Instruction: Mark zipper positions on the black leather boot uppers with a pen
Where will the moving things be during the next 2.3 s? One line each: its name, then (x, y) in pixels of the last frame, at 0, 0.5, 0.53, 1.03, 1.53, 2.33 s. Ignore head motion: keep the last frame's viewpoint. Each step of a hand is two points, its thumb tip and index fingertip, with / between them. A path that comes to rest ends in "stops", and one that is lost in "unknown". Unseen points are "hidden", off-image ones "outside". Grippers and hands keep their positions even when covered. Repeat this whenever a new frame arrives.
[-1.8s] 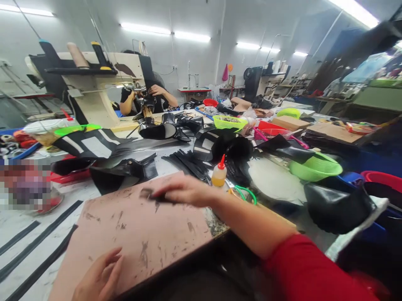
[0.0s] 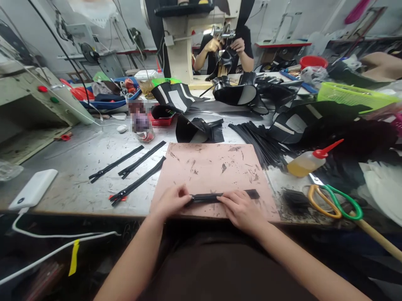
black leather boot upper with buckle: (198, 130) (194, 129) (194, 128) (196, 143) (205, 152) (209, 119)
left hand: (190, 196)/(186, 197) (179, 191)/(178, 197) (179, 190)/(178, 196) (198, 153)/(192, 144) (182, 156)/(177, 140) (192, 141)/(187, 126)
right hand: (227, 202)/(217, 198) (205, 141)/(204, 137) (205, 137)/(204, 133) (208, 149)/(205, 149) (222, 147)/(217, 147) (219, 125)/(220, 128)

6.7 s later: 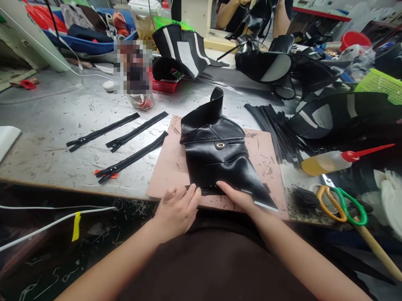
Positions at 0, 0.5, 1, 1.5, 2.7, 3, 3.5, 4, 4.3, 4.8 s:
black leather boot upper with buckle: (218, 150) (221, 152) (221, 151) (220, 149) (219, 146) (219, 145) (216, 147) (210, 145) (215, 147) (215, 146)
black zipper: (212, 191) (216, 190) (222, 190) (228, 188) (217, 186) (217, 185) (222, 186) (216, 183) stops
scissors with orange and green handles: (338, 200) (338, 200) (338, 200) (338, 200) (338, 200) (338, 200) (330, 190) (309, 227) (282, 238) (270, 227)
left hand: (195, 206)/(198, 191) (204, 205)/(203, 188) (211, 215)/(217, 193) (216, 212)/(220, 198) (237, 212)/(242, 194) (242, 210)/(251, 186) (242, 222)/(245, 192) (236, 217)/(245, 191) (236, 211)/(248, 188) (234, 208)/(246, 186)

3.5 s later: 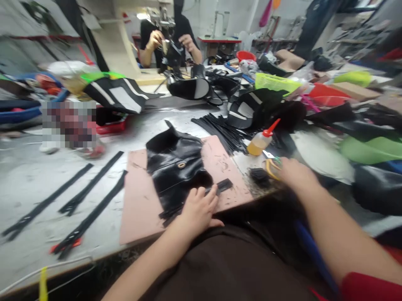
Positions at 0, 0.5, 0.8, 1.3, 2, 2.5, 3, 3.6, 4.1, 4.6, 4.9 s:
black leather boot upper with buckle: (178, 169) (172, 170) (177, 169) (177, 168) (177, 164) (180, 163) (181, 168) (182, 172) (186, 177) stops
black zipper: (196, 201) (190, 201) (193, 201) (192, 201) (183, 203) (178, 205) (178, 212) (184, 213) (185, 219) stops
scissors with orange and green handles: (273, 165) (274, 200) (255, 220) (244, 215) (291, 192) (290, 193) (272, 169) stops
left hand: (223, 225)/(216, 197) (217, 223)/(215, 196) (215, 218)/(216, 192) (214, 216)/(214, 191) (209, 208)/(215, 188) (210, 204)/(214, 185) (214, 197)/(217, 188) (218, 193)/(214, 200) (228, 205)/(221, 211) (231, 211)/(221, 215) (230, 211)/(221, 215)
right hand: (275, 170)/(274, 167) (276, 199)/(272, 182) (240, 218)/(237, 216) (227, 213)/(228, 212) (278, 186)/(276, 188) (287, 188)/(291, 176) (250, 174)/(246, 172) (223, 189)/(223, 195) (231, 204)/(230, 209) stops

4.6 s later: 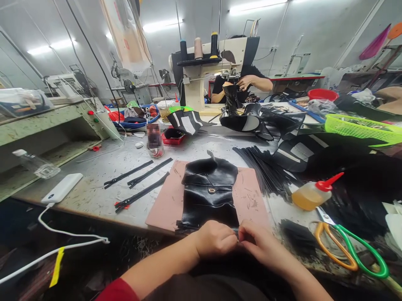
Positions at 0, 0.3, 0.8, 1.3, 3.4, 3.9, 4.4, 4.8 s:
black leather boot upper with buckle: (209, 192) (210, 192) (209, 192) (209, 193) (215, 209) (213, 205) (209, 216) (207, 208)
black zipper: (196, 227) (196, 227) (195, 227) (195, 227) hidden (198, 194) (199, 206) (201, 204)
left hand: (241, 245)/(230, 244) (240, 245)/(231, 245) (237, 239)/(231, 241) (239, 243)/(232, 242) (188, 193)/(186, 190) (184, 194)/(184, 190) stops
right hand: (246, 242)/(243, 244) (245, 242)/(243, 245) (245, 240)/(243, 246) (243, 239)/(239, 245) (238, 208)/(234, 213) (226, 220)/(217, 205) (232, 220)/(229, 222) (213, 237)/(207, 234)

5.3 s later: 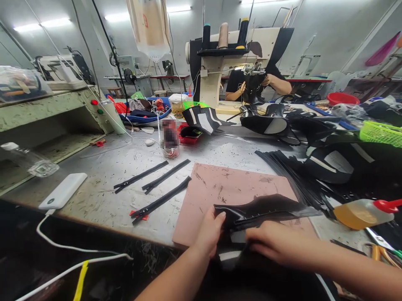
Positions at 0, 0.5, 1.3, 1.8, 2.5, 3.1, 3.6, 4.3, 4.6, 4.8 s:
black leather boot upper with buckle: (261, 227) (271, 233) (263, 236) (261, 236) (261, 235) (264, 241) stops
black zipper: (248, 222) (236, 233) hidden hidden hidden (231, 236) (231, 236) (231, 237) (233, 237) hidden
left hand: (229, 211)/(226, 209) (227, 215)/(220, 215) (223, 228)/(223, 228) (231, 240)/(234, 239) (231, 240)/(230, 244) (225, 261)/(225, 269) (228, 249)/(225, 256) (222, 259)/(226, 264) (223, 242)/(227, 248) (227, 244)/(227, 250)
right hand: (253, 248)/(246, 252) (243, 241)/(250, 245) (238, 243)/(243, 249) (240, 245)/(240, 251) (238, 242)/(242, 249) (238, 243)/(244, 248) (240, 240)/(248, 249) (237, 244)/(243, 244) (239, 245)/(246, 249) (239, 243)/(246, 248)

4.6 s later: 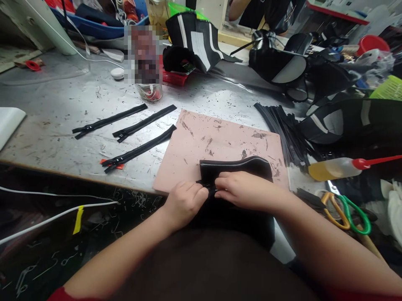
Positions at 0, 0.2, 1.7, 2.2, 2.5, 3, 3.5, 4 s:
black leather boot upper with buckle: (239, 189) (239, 189) (235, 186) (235, 185) (232, 182) (232, 182) (232, 182) (230, 178)
black zipper: (211, 187) hidden (208, 184) (216, 183) (217, 183) (216, 182) (222, 182) (221, 180)
left hand: (200, 192)/(204, 197) (204, 194)/(203, 198) (201, 201)/(203, 200) (197, 202)/(201, 198) (208, 210)/(206, 194) (211, 215)/(215, 190) (209, 201)/(214, 190) (209, 201)/(213, 193)
right hand: (216, 194)/(222, 196) (216, 192)/(222, 196) (211, 187)/(219, 188) (219, 188)/(229, 188) (225, 184)/(228, 188) (224, 180)/(227, 186) (233, 181)/(236, 184) (232, 180)/(235, 185)

